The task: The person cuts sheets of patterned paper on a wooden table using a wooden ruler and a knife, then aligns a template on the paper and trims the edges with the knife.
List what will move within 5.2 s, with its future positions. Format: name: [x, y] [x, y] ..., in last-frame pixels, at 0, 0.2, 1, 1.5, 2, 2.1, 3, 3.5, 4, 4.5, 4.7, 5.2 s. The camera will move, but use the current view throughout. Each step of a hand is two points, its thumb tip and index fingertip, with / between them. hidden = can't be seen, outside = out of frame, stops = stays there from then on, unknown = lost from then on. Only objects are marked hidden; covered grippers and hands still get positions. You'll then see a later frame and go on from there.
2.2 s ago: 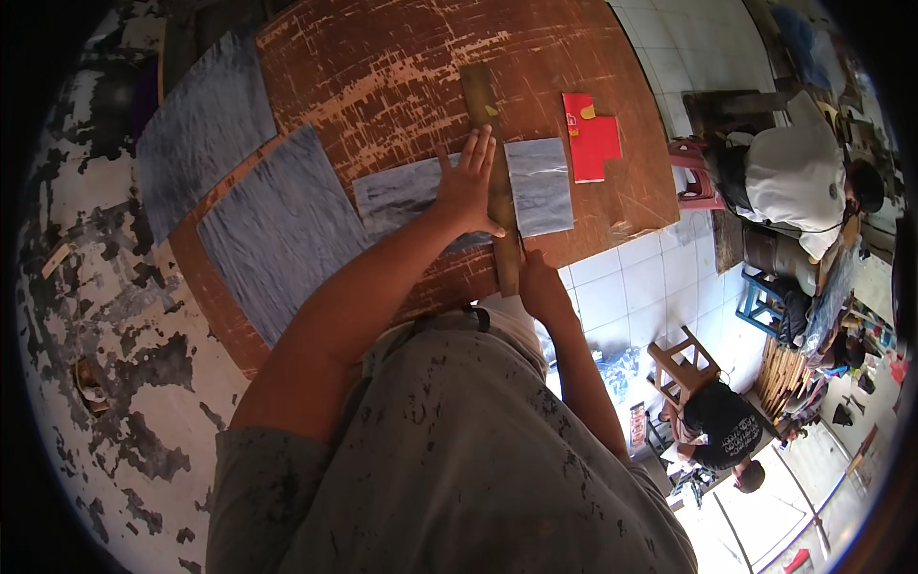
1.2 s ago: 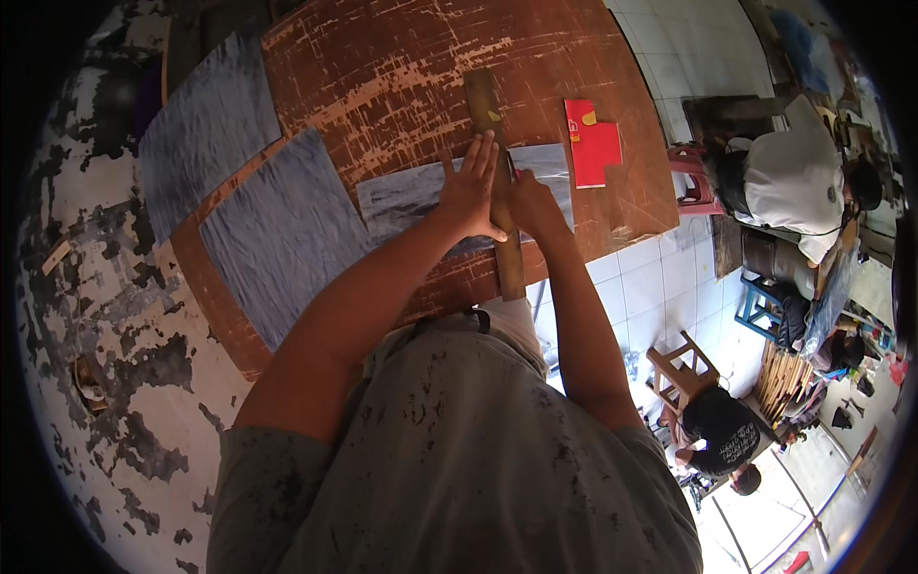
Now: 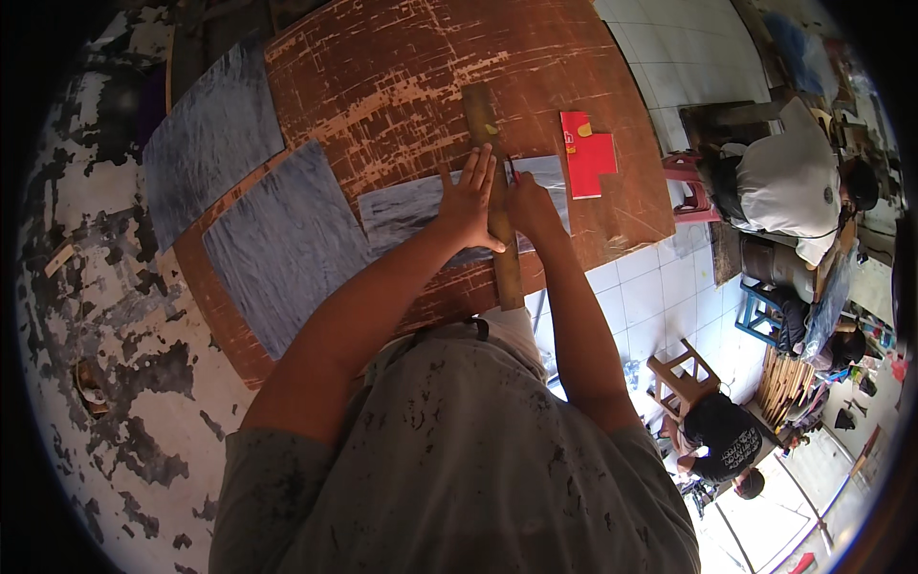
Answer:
red utility knife: [514, 175] [509, 175] [523, 266] [510, 177] [515, 220] [518, 241] [510, 180] [516, 215] [515, 179] [511, 198] [518, 235] [517, 193]
right hand: [511, 183]/[520, 186] [506, 187]/[517, 187] [530, 280]/[535, 281] [499, 198]/[518, 190] [512, 242]/[520, 236] [517, 257]/[524, 256] [497, 205]/[512, 191] [507, 241]/[514, 223] [508, 192]/[523, 192] [498, 226]/[505, 212] [512, 254]/[518, 244] [512, 207]/[518, 205]

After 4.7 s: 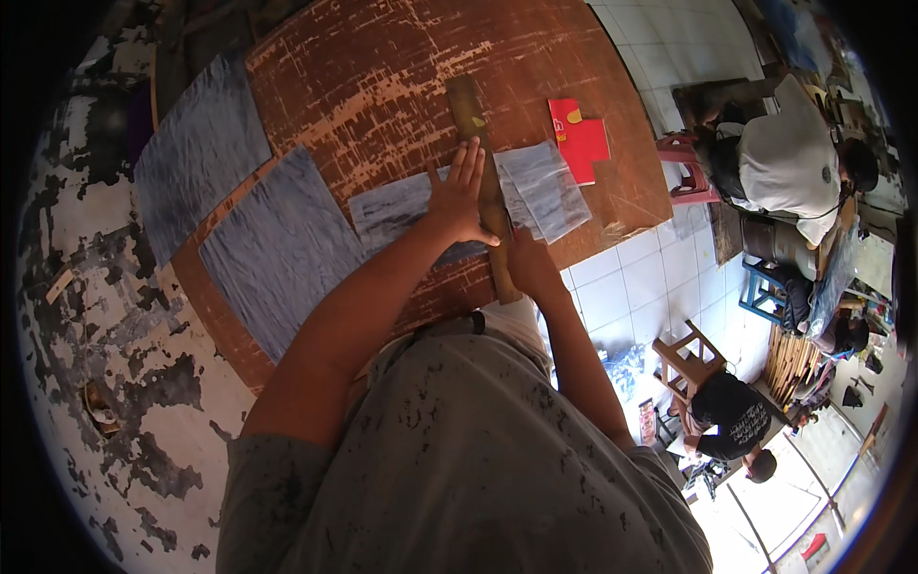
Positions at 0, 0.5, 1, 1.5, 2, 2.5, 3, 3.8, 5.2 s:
red utility knife: [512, 227] [509, 184] [500, 175] [517, 252] [582, 196] [563, 195] [598, 199] [563, 253] [602, 246]
long blue-grey patterned paper strip: [410, 217] [410, 217] [410, 217] [410, 217] [410, 217] [410, 217] [410, 217] [410, 217] [429, 217]
small blue-grey patterned paper pieces: [545, 191] [545, 191] [545, 191] [545, 191] [536, 193] [526, 194] [562, 205] [513, 246] [519, 59]
right hand: [507, 246]/[513, 235] [504, 199]/[510, 196] [484, 204]/[494, 187] [515, 259]/[520, 259] [572, 200]/[587, 190] [544, 203]/[567, 197] [572, 216]/[586, 206] [528, 267]/[541, 260] [585, 253]/[591, 249]

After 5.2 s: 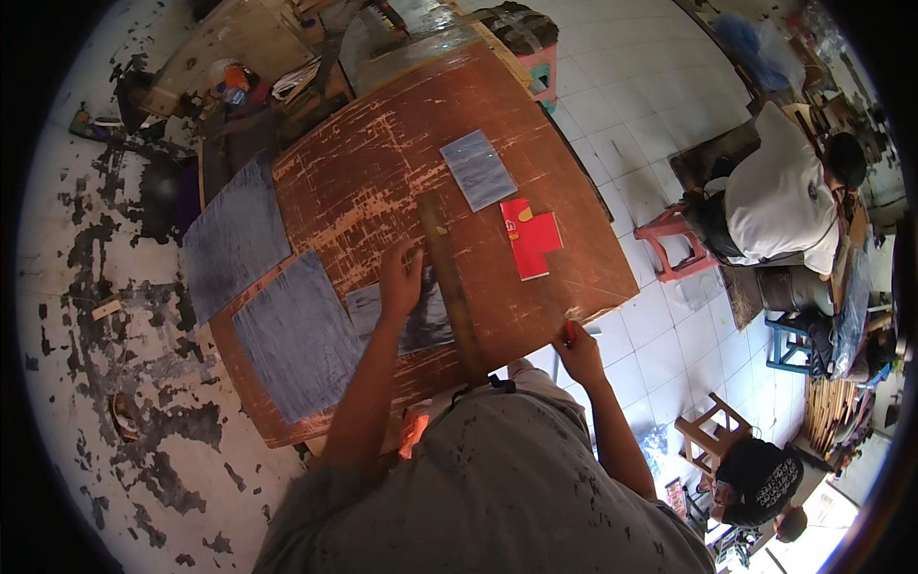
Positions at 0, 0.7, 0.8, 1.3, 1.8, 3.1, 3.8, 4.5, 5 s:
wooden ruler: [449, 284] [450, 291] [450, 288] [448, 279] [432, 285] [423, 277] stops
red utility knife: [568, 330] [483, 335] [482, 332] [497, 315] [474, 317] [553, 219] [572, 230] [503, 256] [499, 261]
red card template: [531, 238] [531, 238] [531, 238] [531, 238] [531, 238] [530, 233] [529, 241] [472, 278] [464, 279]
long blue-grey patterned paper strip: [407, 311] [402, 313] [403, 311] [431, 301] stops
left hand: [417, 253]/[408, 242] [380, 349]/[357, 340] [379, 347]/[357, 338] [406, 348]/[383, 335] [409, 343]/[384, 329] [407, 356]/[393, 342] [393, 352]/[390, 350] [456, 321]/[419, 298] [457, 322]/[432, 290]
right hand: [551, 338]/[560, 334] [472, 361]/[480, 343] [472, 358]/[477, 336] [491, 339]/[486, 309] [471, 339]/[463, 310] [547, 246]/[552, 206] [553, 241]/[561, 237] [494, 269]/[504, 252] [489, 274]/[500, 258]

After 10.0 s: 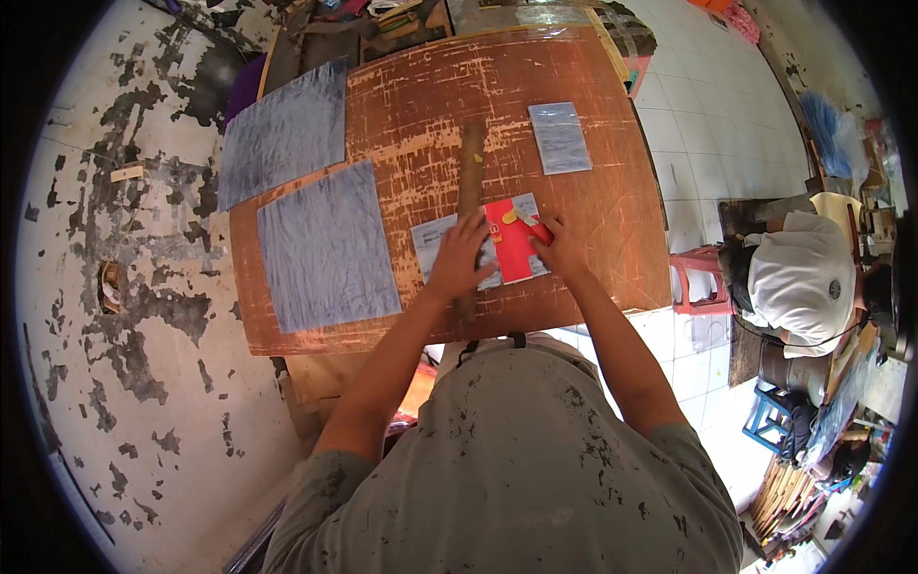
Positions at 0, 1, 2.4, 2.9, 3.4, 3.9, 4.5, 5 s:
wooden ruler: [468, 215] [485, 235] [484, 238] [484, 237] [485, 236] hidden hidden [486, 236]
left hand: [490, 263]/[486, 219] [496, 299]/[478, 229] [496, 300]/[476, 227] unknown

